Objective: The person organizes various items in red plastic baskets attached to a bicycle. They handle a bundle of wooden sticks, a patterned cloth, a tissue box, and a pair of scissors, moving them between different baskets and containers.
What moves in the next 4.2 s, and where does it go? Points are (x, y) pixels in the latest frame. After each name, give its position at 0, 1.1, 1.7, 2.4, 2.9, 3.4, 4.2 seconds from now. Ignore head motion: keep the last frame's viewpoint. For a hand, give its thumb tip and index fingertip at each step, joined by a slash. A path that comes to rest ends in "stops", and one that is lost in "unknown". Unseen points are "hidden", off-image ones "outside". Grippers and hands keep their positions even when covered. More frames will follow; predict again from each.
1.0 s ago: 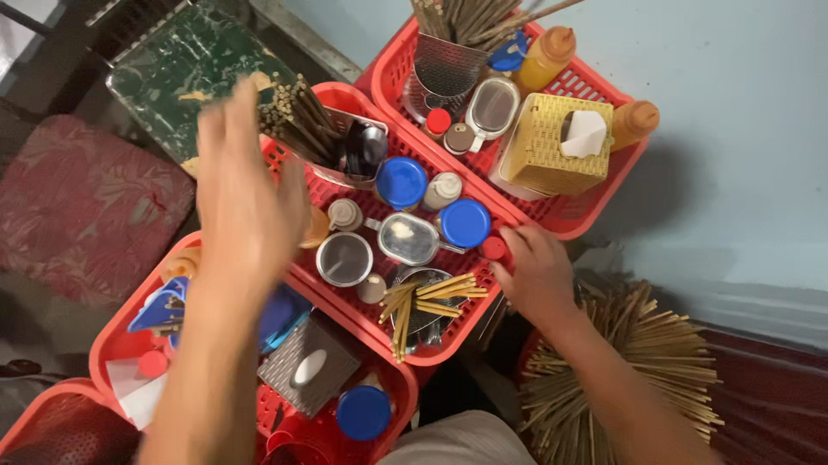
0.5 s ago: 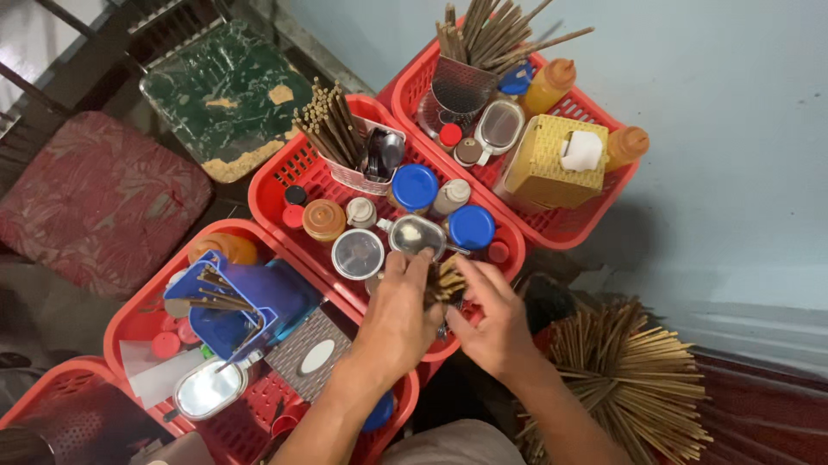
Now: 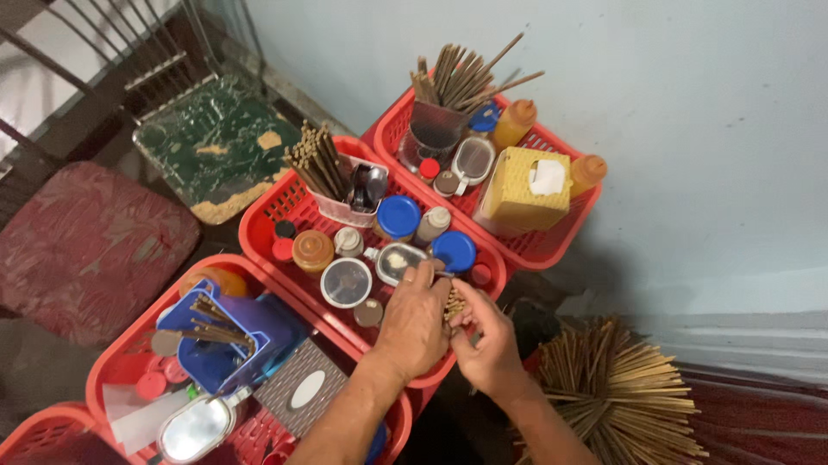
bunch of light yellow wooden chopsticks: (453, 304) (447, 303) (447, 303) (447, 303) (447, 303) (447, 303) (447, 287)
bunch of grey-brown wooden chopsticks: (461, 79) (461, 79) (435, 62) (457, 69) (436, 64) (455, 72) (459, 84)
left hand: (448, 324)/(447, 297) (444, 342)/(406, 282) unknown
right hand: (462, 327)/(454, 283) (526, 135)/(560, 107) (418, 65)/(421, 4) (458, 108)/(499, 35) (409, 65)/(408, 47) (426, 73)/(443, 74) (507, 131)/(511, 103)

